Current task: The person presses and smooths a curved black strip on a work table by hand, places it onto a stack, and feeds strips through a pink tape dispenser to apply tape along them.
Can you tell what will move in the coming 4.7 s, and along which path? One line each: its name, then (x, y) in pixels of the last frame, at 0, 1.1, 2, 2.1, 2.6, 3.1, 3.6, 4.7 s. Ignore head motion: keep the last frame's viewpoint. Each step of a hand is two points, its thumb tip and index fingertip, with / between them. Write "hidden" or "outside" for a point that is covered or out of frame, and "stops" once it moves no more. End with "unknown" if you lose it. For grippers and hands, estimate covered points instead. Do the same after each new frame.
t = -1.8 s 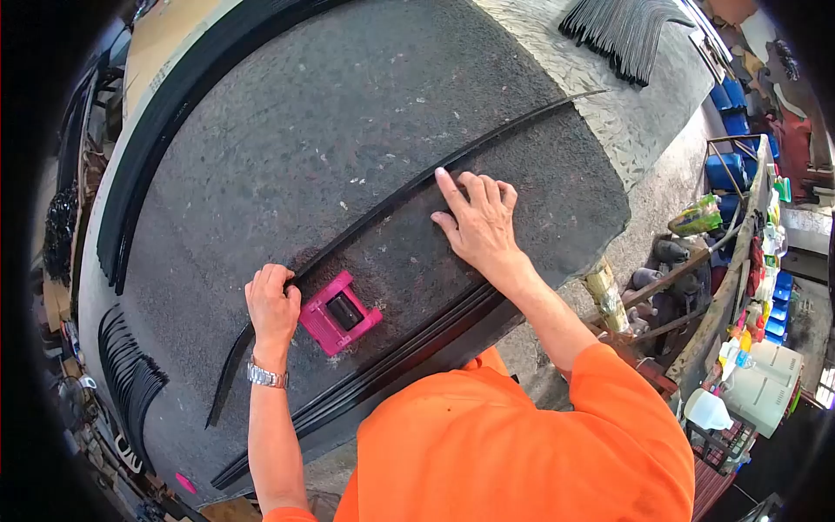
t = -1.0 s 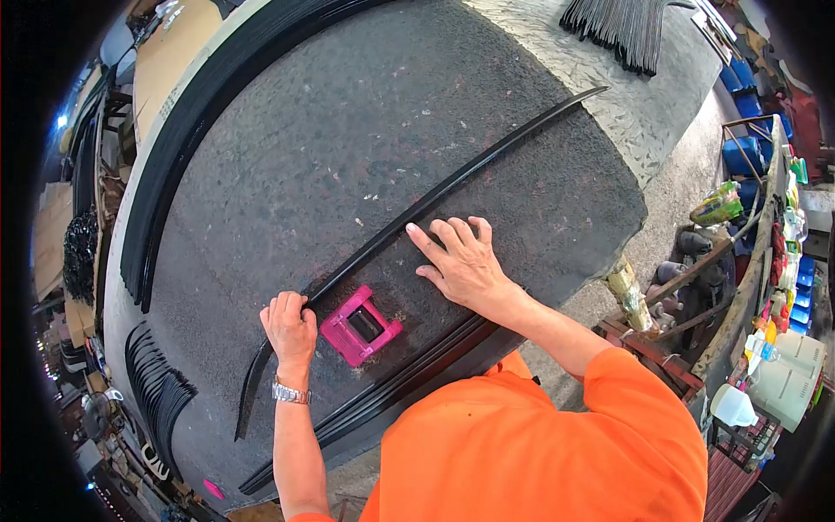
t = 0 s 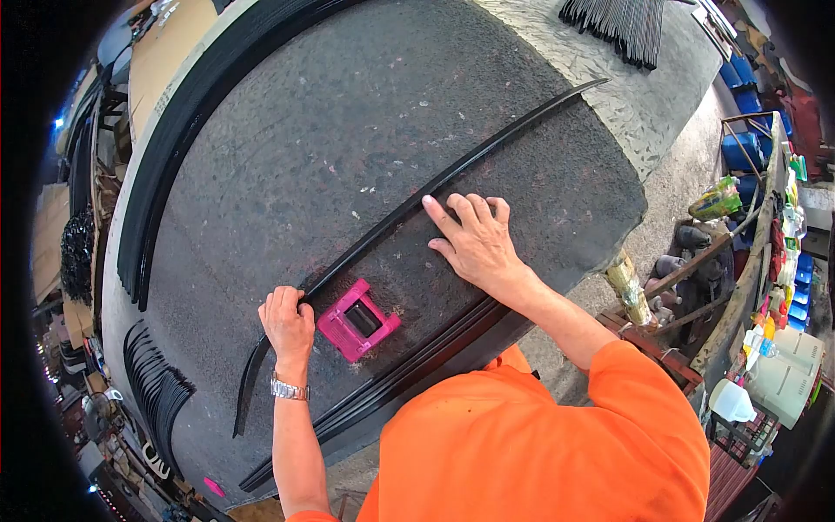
long black strip: (401, 213) (406, 209) (432, 189) (432, 189) (437, 185) (371, 207) (364, 213) (350, 252)
right hand: (436, 245)/(430, 201) (444, 237)/(437, 197) (497, 187)/(506, 146) (507, 178)/(519, 137) (560, 131)/(577, 100) (487, 200)/(488, 157) (428, 231)/(419, 185) (391, 265)/(368, 226)

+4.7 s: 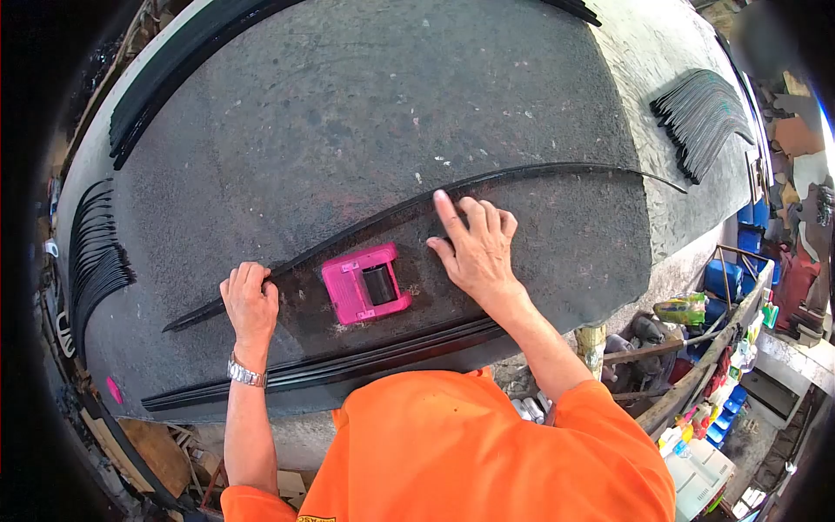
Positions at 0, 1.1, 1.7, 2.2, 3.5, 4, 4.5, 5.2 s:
long black strip: (398, 211) (417, 204) (383, 114) (375, 123) (346, 140) (331, 138) (319, 147) (264, 177)
left hand: (265, 284)/(265, 276) (264, 283)/(263, 275) (273, 222)/(267, 212) (248, 255)/(244, 250) unknown
right hand: (434, 244)/(439, 197) (504, 215)/(533, 174) (464, 144)/(490, 94) (404, 155)/(413, 103) (357, 188)/(346, 141) (358, 198)/(348, 149) (349, 195)/(357, 146) (286, 228)/(280, 178)

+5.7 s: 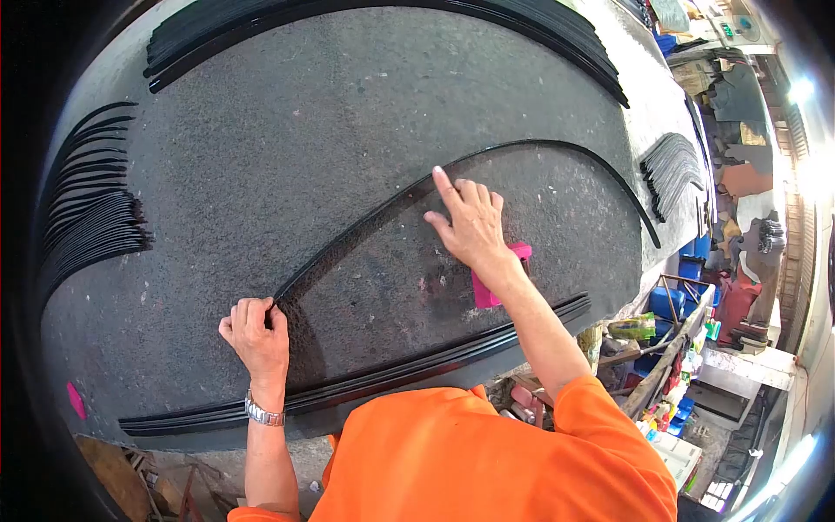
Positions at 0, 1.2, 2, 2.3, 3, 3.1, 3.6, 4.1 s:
long black strip: (466, 157) (419, 176) (371, 203) (372, 203) (449, 164) (450, 163) (456, 167) (457, 173)
right hand: (431, 218)/(439, 171) (390, 257)/(389, 206) (331, 317)/(309, 272) (308, 340)/(280, 302) (405, 232)/(423, 185) (414, 223)/(440, 179) (415, 238)/(429, 191) (448, 206)/(469, 167)

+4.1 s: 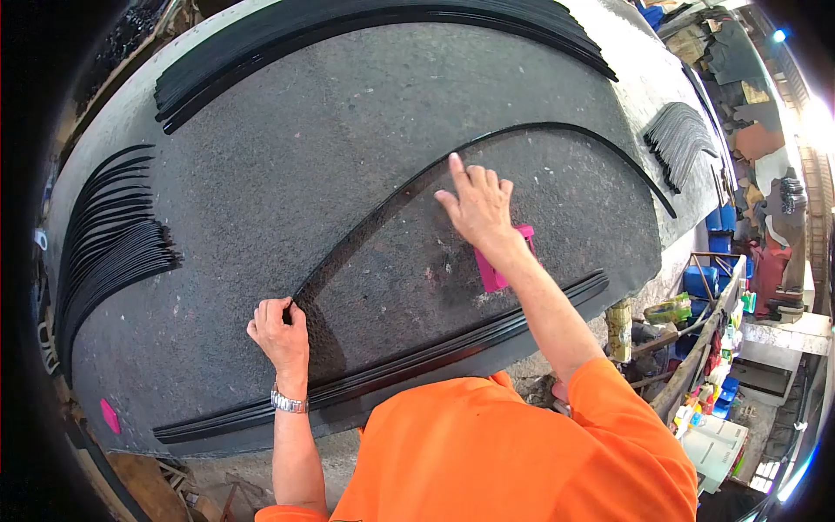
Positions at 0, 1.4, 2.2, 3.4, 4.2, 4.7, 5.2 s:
long black strip: (437, 162) (495, 133) (563, 125) (536, 146) stops
left hand: (291, 306)/(287, 303) (287, 299)/(281, 288) (351, 228)/(344, 215) (370, 292)/(336, 279) (373, 291)/(337, 281) unknown
right hand: (442, 197)/(456, 158) (587, 240)/(594, 221) (644, 179)/(647, 160) (564, 263)/(548, 251) (562, 174)/(581, 145) (543, 177)/(557, 143) (554, 174)/(571, 143)

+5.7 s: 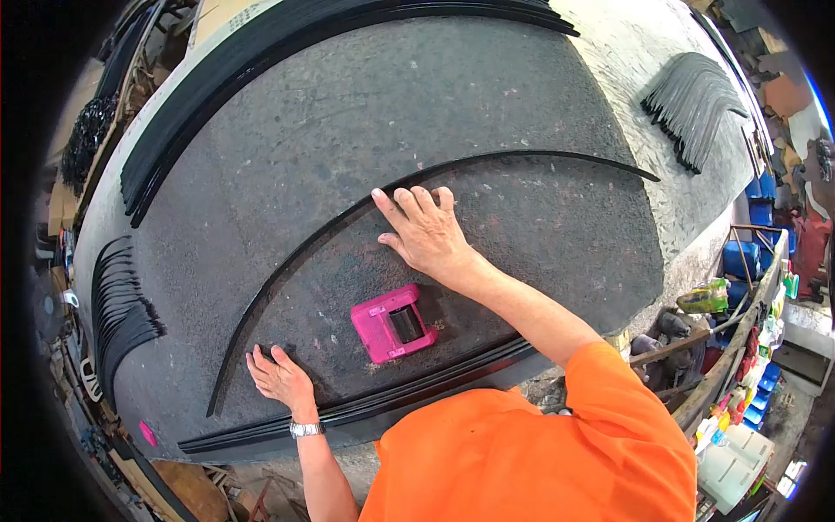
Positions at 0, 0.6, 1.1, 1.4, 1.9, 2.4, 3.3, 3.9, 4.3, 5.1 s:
long black strip: (374, 197) (374, 197) (374, 197) (374, 197) (374, 197) (372, 203) (366, 315) (325, 290) (336, 259) (334, 238)
left hand: (275, 350)/(253, 347) (283, 344)/(254, 338) (323, 339)/(287, 318) (305, 321)/(269, 311) (258, 365)/(215, 349) (201, 360)/(195, 354) (131, 405)/(119, 404) (132, 387)/(122, 384) (132, 360)/(122, 354) (138, 333)/(135, 325)
right hand: (387, 238)/(382, 192) (531, 189)/(553, 154) (540, 214)/(563, 185) (542, 223)/(562, 196) (588, 239)/(599, 201) (615, 161)/(605, 138) (685, 198)/(695, 163) (669, 180)/(666, 142) (659, 171)/(652, 131) (651, 149)/(636, 115)

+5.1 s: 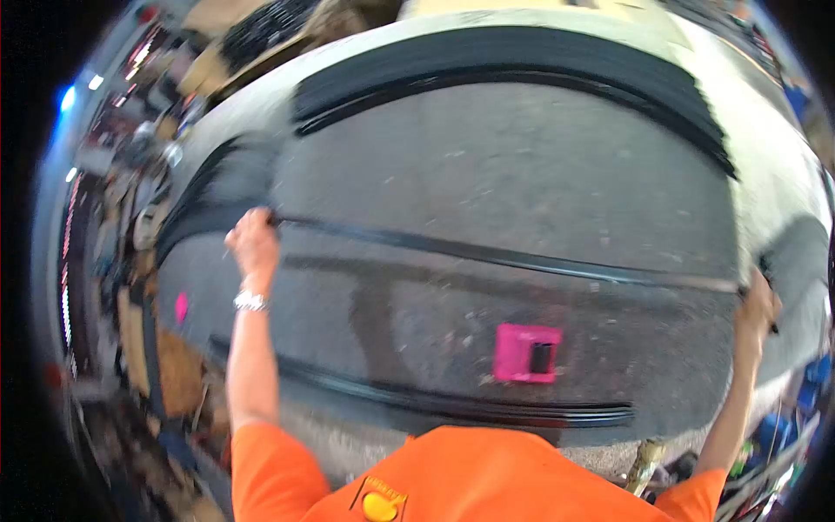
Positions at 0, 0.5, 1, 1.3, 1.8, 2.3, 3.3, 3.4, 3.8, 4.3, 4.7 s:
long black strip: (509, 258) (545, 126) (538, 96) (537, 99) (537, 99) (518, 97) (481, 85) (480, 83) (512, 84) stops
left hand: (266, 227)/(268, 218) (304, 167)/(300, 160) (328, 133)/(323, 122) (378, 151)/(369, 133) (381, 146)/(369, 128) (393, 111)/(396, 98) (342, 140)/(317, 142) (338, 136)/(315, 141) (350, 162)/(329, 156) (369, 279)/(346, 255) (380, 317)/(359, 288)
right hand: (755, 300)/(756, 269) (720, 195)/(715, 178) (694, 156)/(693, 137) (659, 166)/(673, 152) (674, 170)/(688, 160) (675, 169)/(690, 160) (682, 172)/(696, 161) (683, 173)/(697, 162) (675, 178)/(688, 171) (644, 283)/(665, 266) (617, 363)/(638, 346)

